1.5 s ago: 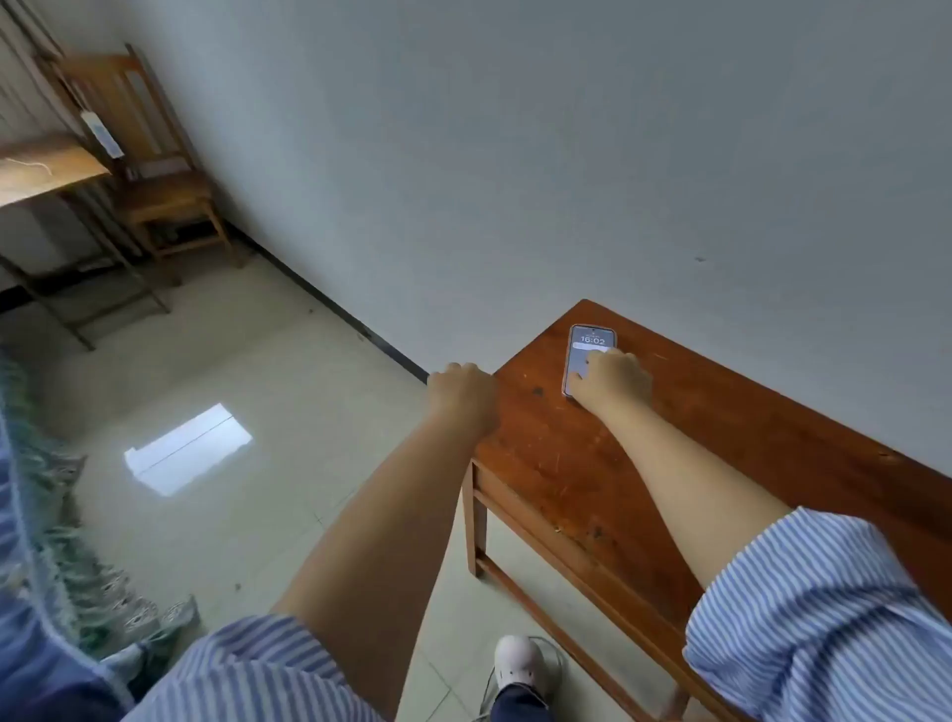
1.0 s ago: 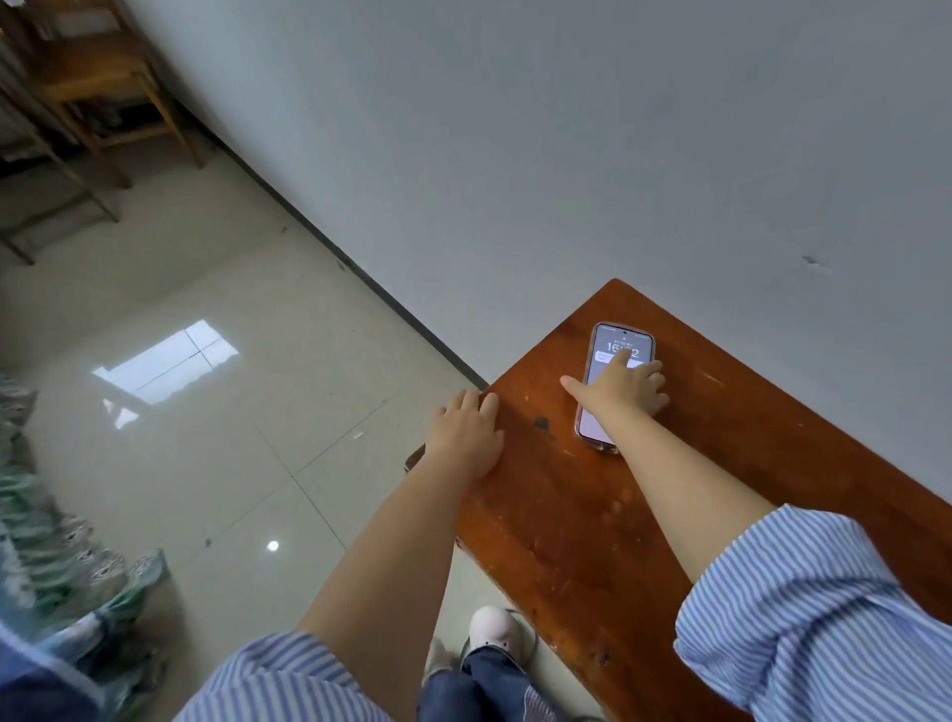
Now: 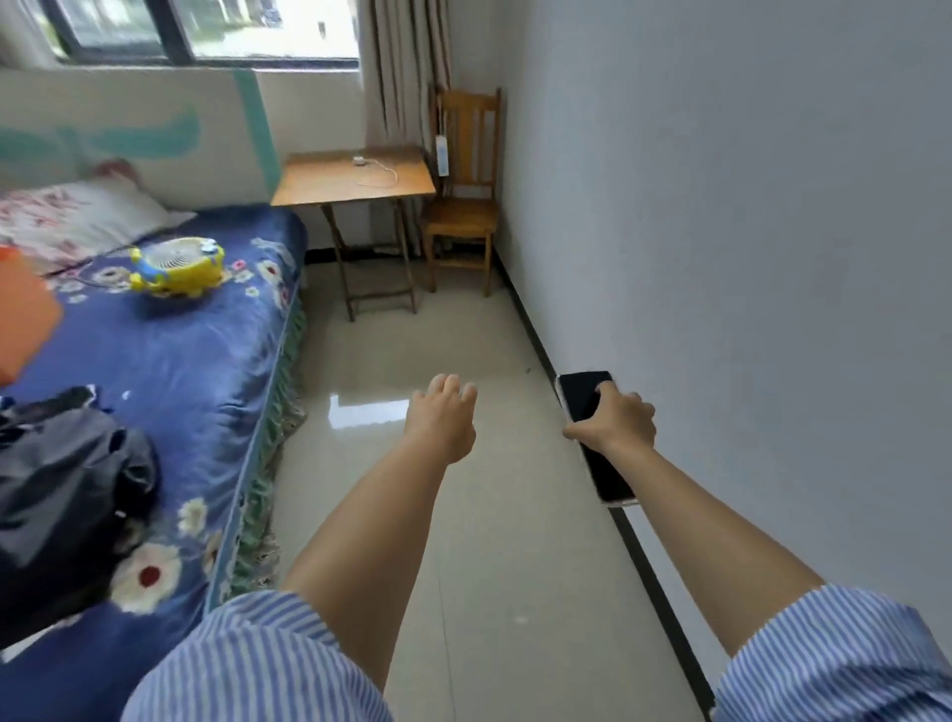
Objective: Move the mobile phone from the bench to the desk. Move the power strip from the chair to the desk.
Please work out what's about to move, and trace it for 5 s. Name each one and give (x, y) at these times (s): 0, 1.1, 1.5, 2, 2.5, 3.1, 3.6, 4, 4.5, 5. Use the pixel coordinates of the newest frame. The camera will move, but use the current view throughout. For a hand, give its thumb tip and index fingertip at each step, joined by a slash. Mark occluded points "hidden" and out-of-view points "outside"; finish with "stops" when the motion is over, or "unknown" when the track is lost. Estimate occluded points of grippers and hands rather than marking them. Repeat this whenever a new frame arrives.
smartphone in clear case: (598, 438) (379, 160) (361, 131) (350, 134) (312, 163) (306, 189) (303, 182) stops
left hand: (464, 417)/(461, 392) (305, 153)/(304, 142) (298, 124)/(299, 118) (300, 138)/(299, 135) (283, 175)/(280, 177) (294, 204)/(286, 200) (302, 176)/(300, 173) (364, 129)/(361, 126) (419, 90)/(417, 83) (433, 90)/(433, 85)
right hand: (569, 431)/(600, 402) (362, 157)/(375, 143) (343, 127)/(357, 115) (338, 134)/(346, 127) (303, 167)/(305, 160) (300, 194)/(297, 185) (321, 171)/(317, 168) (384, 123)/(382, 118) (448, 89)/(447, 83) (455, 82)/(454, 78)

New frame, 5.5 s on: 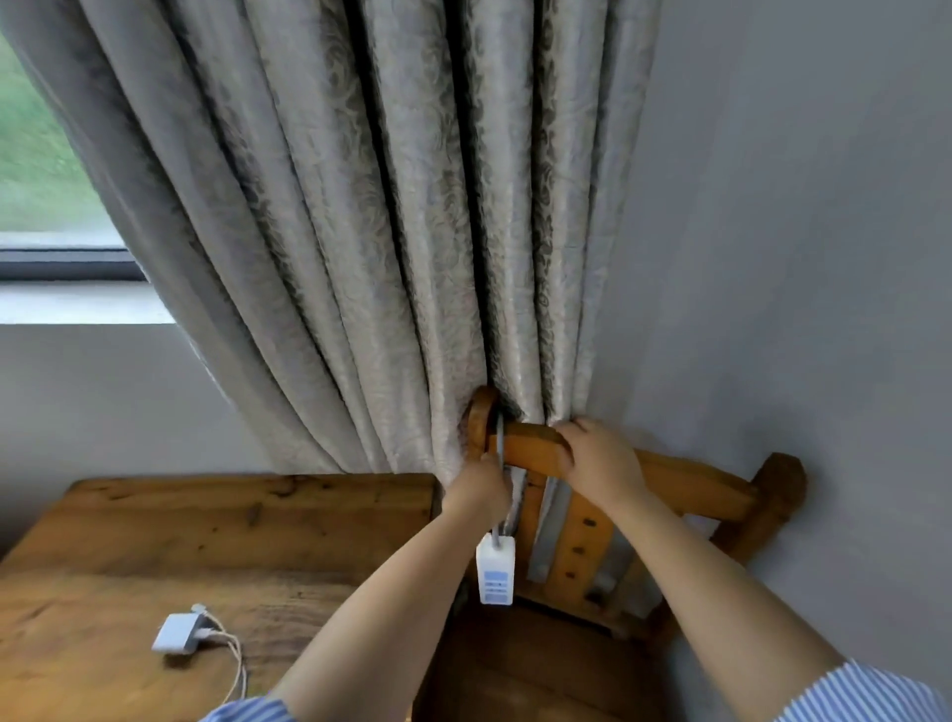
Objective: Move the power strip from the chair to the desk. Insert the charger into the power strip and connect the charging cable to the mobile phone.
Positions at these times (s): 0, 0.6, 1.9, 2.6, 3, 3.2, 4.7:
white power strip: (495, 569) (481, 566) outside (186, 678) (216, 551) (233, 553) (229, 555)
white charger plug: (178, 633) (178, 633) (178, 633) (178, 633) (178, 633) (178, 633) (198, 597)
left hand: (504, 468)/(491, 463) (486, 395)/(482, 415) (88, 693)/(100, 701) (196, 612)/(215, 607) (268, 526)/(293, 513) (290, 534)/(310, 522) (111, 672)/(98, 643)
right hand: (559, 444)/(554, 421) (563, 455)/(569, 446) (252, 668)/(254, 666) (310, 608)/(312, 638) (368, 540)/(369, 531) (388, 543)/(389, 533) (184, 620)/(207, 579)

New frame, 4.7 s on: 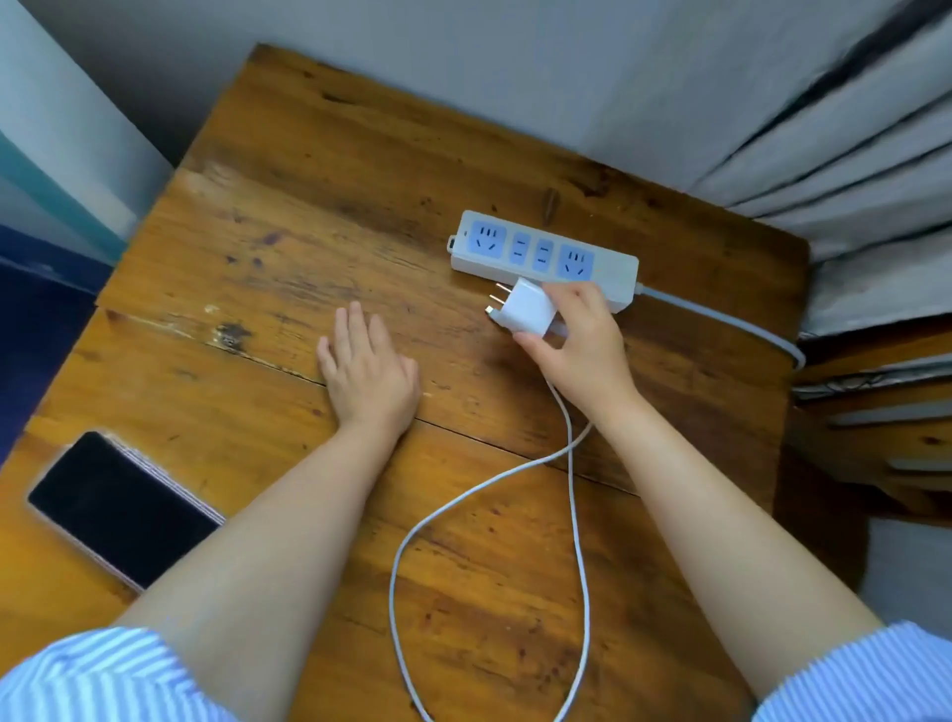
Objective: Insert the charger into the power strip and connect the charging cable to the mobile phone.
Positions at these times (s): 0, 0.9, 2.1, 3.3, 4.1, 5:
smartphone in clear case: (126, 514) (126, 514) (126, 514) (126, 514) (124, 541) (132, 580)
white charger plug: (528, 308) (545, 241) (551, 234) stops
white charging cable: (498, 558) (498, 558) (498, 558) (438, 605) (421, 648) (327, 684)
left hand: (394, 353)/(367, 311) (409, 338)/(371, 291) (411, 340)/(374, 292) (410, 428)/(418, 390) (149, 589)/(195, 485) (155, 631)/(206, 498)
right hand: (513, 333)/(537, 288) (560, 236)/(559, 221) (650, 196)/(626, 214) (565, 452)/(565, 443) (378, 607)/(367, 591) (237, 643)/(234, 630)

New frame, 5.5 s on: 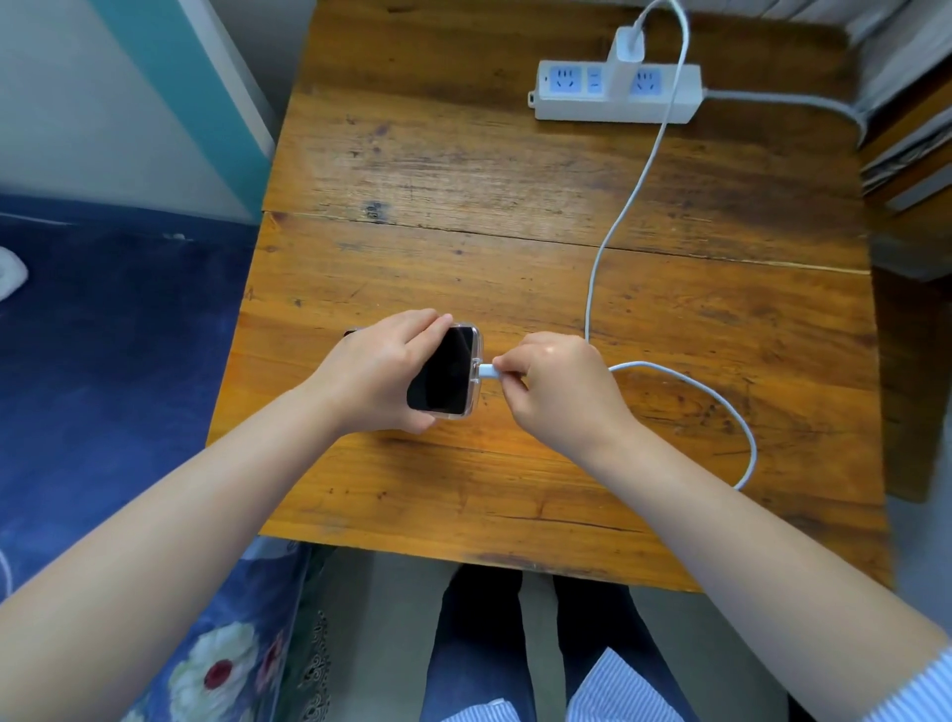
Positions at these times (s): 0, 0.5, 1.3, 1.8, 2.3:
smartphone in clear case: (412, 369) (418, 376) (412, 389) (387, 308) (391, 292)
white charging cable: (592, 320) (588, 326) (591, 350) (592, 299) (595, 283)
left hand: (423, 424)/(440, 316) (435, 427)/(449, 320) (448, 427)/(470, 333) (427, 347)/(440, 253) (442, 331)/(447, 242)
right hand: (500, 357)/(489, 357) (507, 370)/(498, 362) (508, 412)/(501, 402) (535, 324)/(518, 306) (553, 324)/(537, 304)

